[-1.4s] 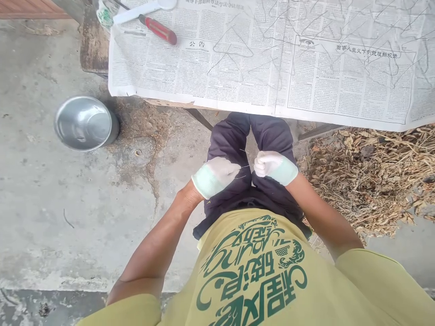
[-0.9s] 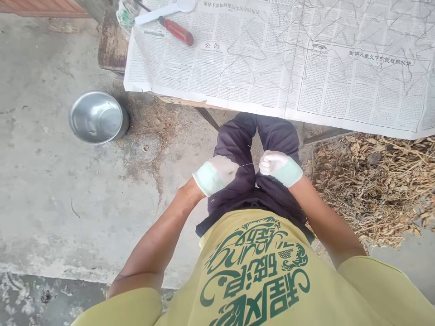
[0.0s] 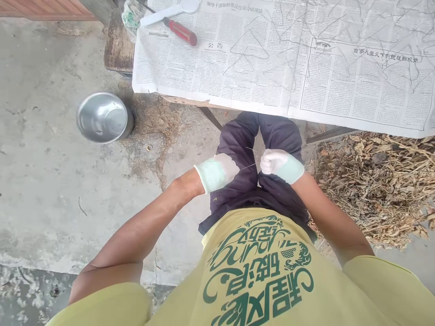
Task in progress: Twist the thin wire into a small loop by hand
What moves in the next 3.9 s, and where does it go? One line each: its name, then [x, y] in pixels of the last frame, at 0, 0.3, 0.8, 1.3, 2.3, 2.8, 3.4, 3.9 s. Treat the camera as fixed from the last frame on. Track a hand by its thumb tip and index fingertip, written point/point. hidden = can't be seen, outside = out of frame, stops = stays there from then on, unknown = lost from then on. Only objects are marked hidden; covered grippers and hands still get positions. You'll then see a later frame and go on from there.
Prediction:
thin metal wire: [250, 164] [250, 164] [253, 158] [256, 148] [248, 156] [252, 154] [245, 164] [244, 160]
left hand: [231, 172]/[227, 178] [225, 172]/[223, 177] [232, 155]/[237, 160] [240, 156]/[242, 159] [236, 161]/[234, 169] [240, 162]/[240, 170] [235, 171]/[230, 175] [238, 160]/[239, 156]
right hand: [264, 158]/[271, 161] [261, 159]/[268, 162] [270, 152]/[277, 154] [254, 151]/[248, 149] [252, 154]/[249, 159] [241, 161]/[243, 164] [242, 174]/[244, 176] [245, 161]/[248, 166]

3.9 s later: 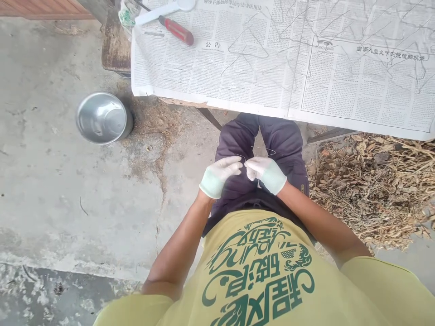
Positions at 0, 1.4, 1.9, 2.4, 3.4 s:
thin metal wire: [244, 162] [244, 168] [245, 158] [247, 165] [251, 156]
left hand: [238, 162]/[238, 157] [240, 165]/[237, 174] [236, 165]/[241, 163] [239, 167]/[247, 164] [244, 159]/[245, 155]
right hand: [244, 163]/[248, 168] [251, 164]/[247, 168] [251, 163]/[247, 167] [251, 170]/[247, 175] [260, 158]/[252, 163]

